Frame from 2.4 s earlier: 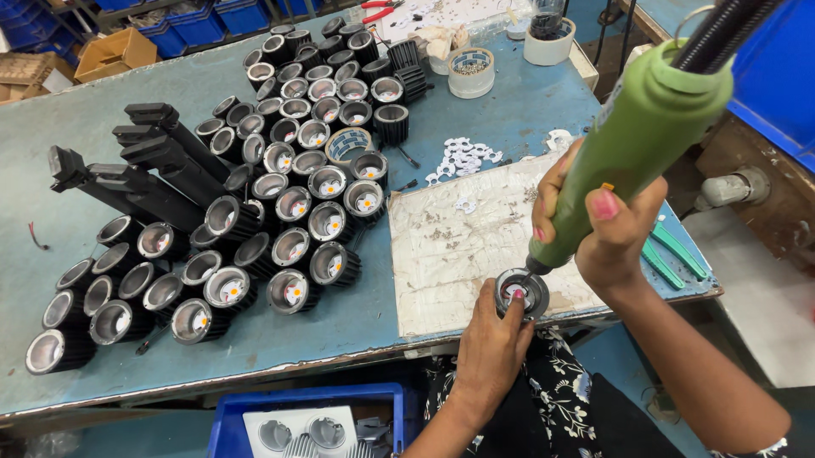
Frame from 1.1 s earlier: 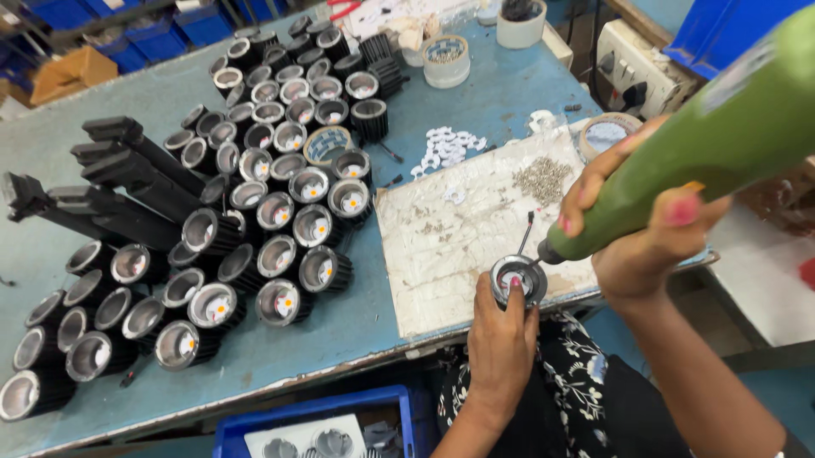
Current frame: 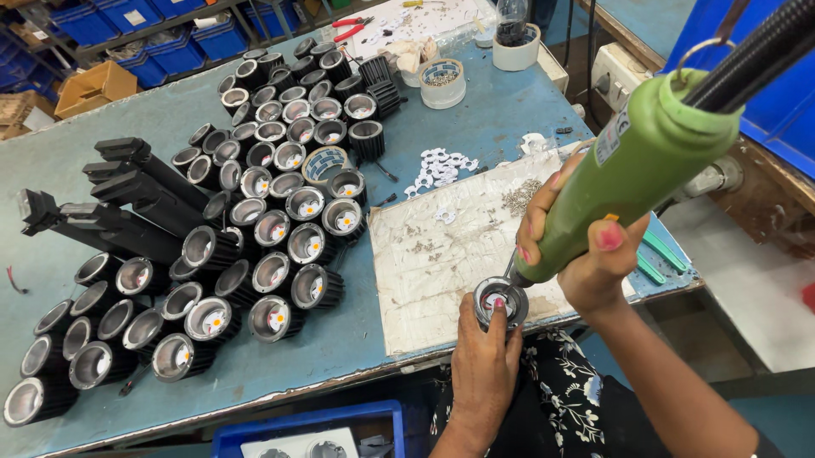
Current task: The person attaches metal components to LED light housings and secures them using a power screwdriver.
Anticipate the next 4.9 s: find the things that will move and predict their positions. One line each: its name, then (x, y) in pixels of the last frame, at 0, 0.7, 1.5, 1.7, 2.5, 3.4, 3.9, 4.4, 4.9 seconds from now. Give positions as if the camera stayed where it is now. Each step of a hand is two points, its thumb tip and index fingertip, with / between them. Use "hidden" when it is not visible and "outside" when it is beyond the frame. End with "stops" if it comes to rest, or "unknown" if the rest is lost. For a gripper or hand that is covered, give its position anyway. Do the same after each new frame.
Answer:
green power screwdriver: (618, 172) (616, 171) (545, 167) (541, 167) (512, 167) (544, 147) (580, 145) (578, 201) (578, 233)
left hand: (518, 328)/(497, 304) (518, 328)/(496, 303) (519, 330)/(499, 307) (518, 331)/(499, 306) (521, 333)/(497, 307) (520, 333)/(500, 309) (530, 332)/(493, 281) stops
right hand: (607, 221)/(563, 183) (602, 222)/(555, 191) (547, 213)/(504, 201) (530, 208)/(500, 204) (502, 204)/(482, 217) (538, 176)/(507, 181) (567, 198)/(522, 187) (558, 275)/(516, 234) (553, 304)/(517, 247)

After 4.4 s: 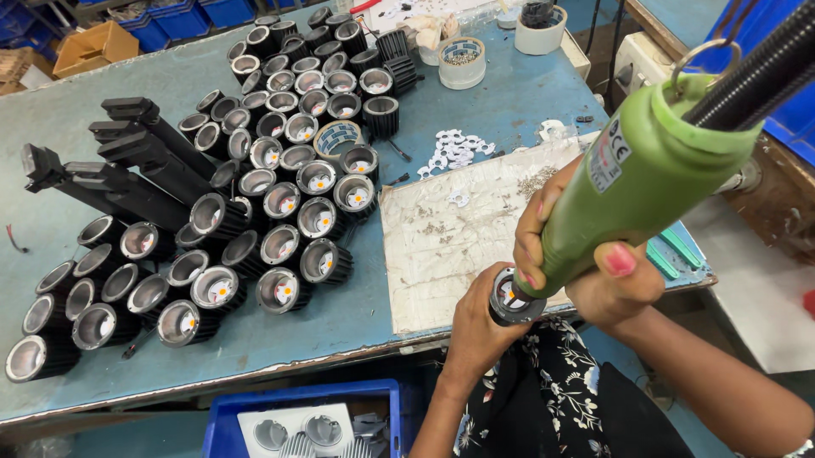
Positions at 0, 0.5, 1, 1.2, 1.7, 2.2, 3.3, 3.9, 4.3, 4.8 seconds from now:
green power screwdriver: (630, 178) (627, 212) (578, 247) (599, 197) (721, 69) (760, 36) stops
black finned LED light housing: (514, 298) (512, 295) (509, 303) (517, 295) (522, 306) (547, 316) (513, 343) (514, 368) (526, 336) (527, 309)
left hand: (539, 314)/(512, 267) (540, 315)/(509, 265) (540, 313)/(512, 273) (541, 315)/(508, 265) (542, 325)/(519, 274) (559, 333)/(545, 283) (487, 331)/(496, 291) (502, 362)/(501, 327) (540, 357)/(499, 296) (558, 346)/(520, 280)
right hand: (608, 254)/(553, 211) (599, 283)/(554, 224) (551, 309)/(523, 252) (587, 257)/(534, 222) (799, 23)/(757, 23) (545, 308)/(543, 283) (549, 318)/(530, 296) (549, 335)/(541, 336) (564, 309)/(562, 312) (549, 286)/(542, 276)

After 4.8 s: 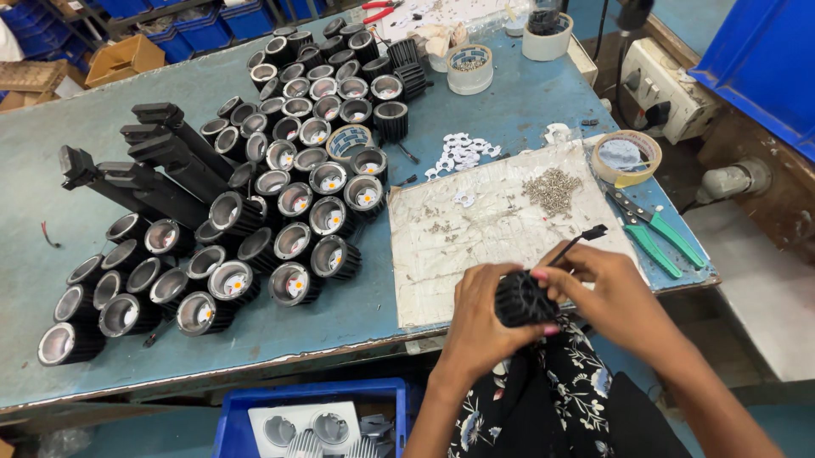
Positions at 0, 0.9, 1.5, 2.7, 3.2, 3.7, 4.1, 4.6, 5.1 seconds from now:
black finned LED light housing: (525, 300) (517, 275) (521, 270) (516, 269) (516, 271) (515, 271) (514, 275) stops
left hand: (554, 335)/(518, 273) (531, 300)/(519, 263) (533, 297)/(526, 272) (532, 290)/(524, 273) (530, 294)/(520, 280) (534, 294)/(519, 282) (520, 265)/(522, 255) stops
right hand: (546, 277)/(539, 269) (533, 304)/(533, 290) (546, 226)/(535, 219) (538, 261)/(536, 247) (539, 279)/(532, 266) (537, 280)/(529, 268) (541, 283)/(531, 271) (551, 235)/(539, 237) (525, 183)/(530, 179)

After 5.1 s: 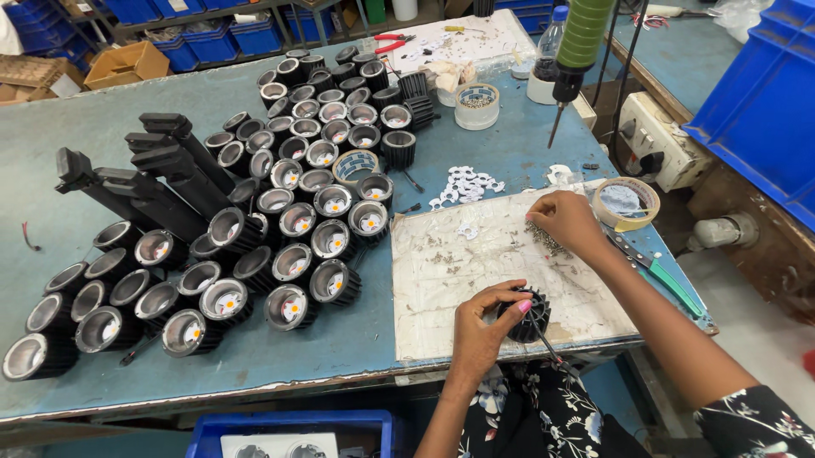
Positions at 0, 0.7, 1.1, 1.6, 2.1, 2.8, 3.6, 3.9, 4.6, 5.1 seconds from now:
green power screwdriver: (582, 36) (582, 36) (582, 36) (582, 36) outside outside hidden hidden hidden hidden
right hand: (529, 218)/(534, 214) (524, 219)/(528, 213) (598, 217)/(596, 213) (598, 167)/(599, 166) (535, 147)/(535, 151) (567, 173)/(569, 172) (592, 172)/(610, 173) (589, 177)/(608, 176) (599, 197)/(604, 193) (605, 185)/(617, 178)

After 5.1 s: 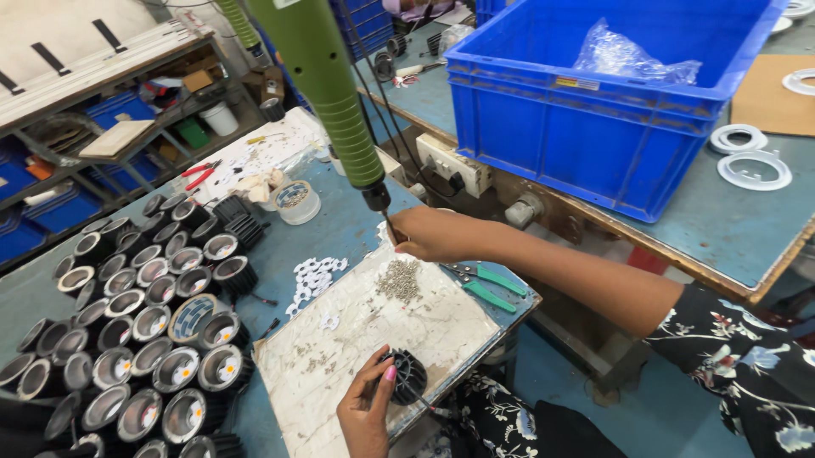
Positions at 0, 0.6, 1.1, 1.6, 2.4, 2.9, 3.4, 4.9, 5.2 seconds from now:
green power screwdriver: (325, 87) (315, 65) (343, 102) (358, 169) (338, 224) (329, 237) (318, 240) (287, 255) (298, 249)
left hand: (389, 374)/(392, 363) (391, 374)/(391, 364) (392, 379)/(392, 367) (385, 382)/(386, 370) (384, 385)/(385, 372) (386, 384)/(386, 372) (381, 395)/(380, 378) (409, 399)/(385, 388) (408, 399)/(385, 388)
right hand: (395, 253)/(404, 242) (402, 260)/(408, 248) (396, 225)/(386, 160) (307, 131)/(322, 151) (307, 259)/(304, 275) (303, 270)/(301, 290) (296, 281)/(296, 296) (283, 294)/(290, 311) (289, 286)/(295, 305)

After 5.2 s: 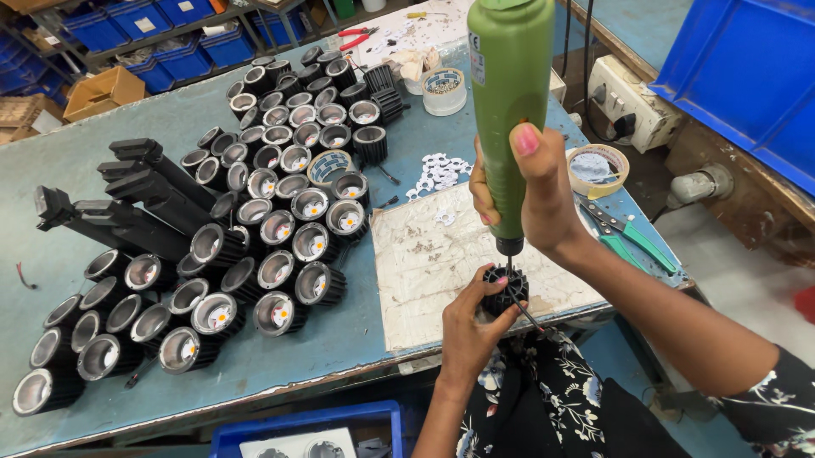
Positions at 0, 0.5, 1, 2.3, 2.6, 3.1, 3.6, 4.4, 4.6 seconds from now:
green power screwdriver: (511, 108) (522, 94) (656, 56) (685, 110) (682, 112) (690, 109) (751, 125) (705, 175) (702, 174)
left hand: (522, 307)/(500, 288) (523, 306)/(501, 289) (501, 307)/(496, 278) (507, 194)/(500, 189) (495, 200)/(488, 197) (493, 194)/(487, 196) (542, 350)/(535, 345) (548, 359)/(542, 345) (547, 356)/(542, 344)
right hand: (526, 130)/(484, 166) (547, 115)/(493, 155) (729, 34)/(607, 107) (725, 121)/(626, 160) (727, 122)/(625, 161) (739, 122)/(627, 161) outside/(649, 177) outside/(615, 215) outside/(617, 215)

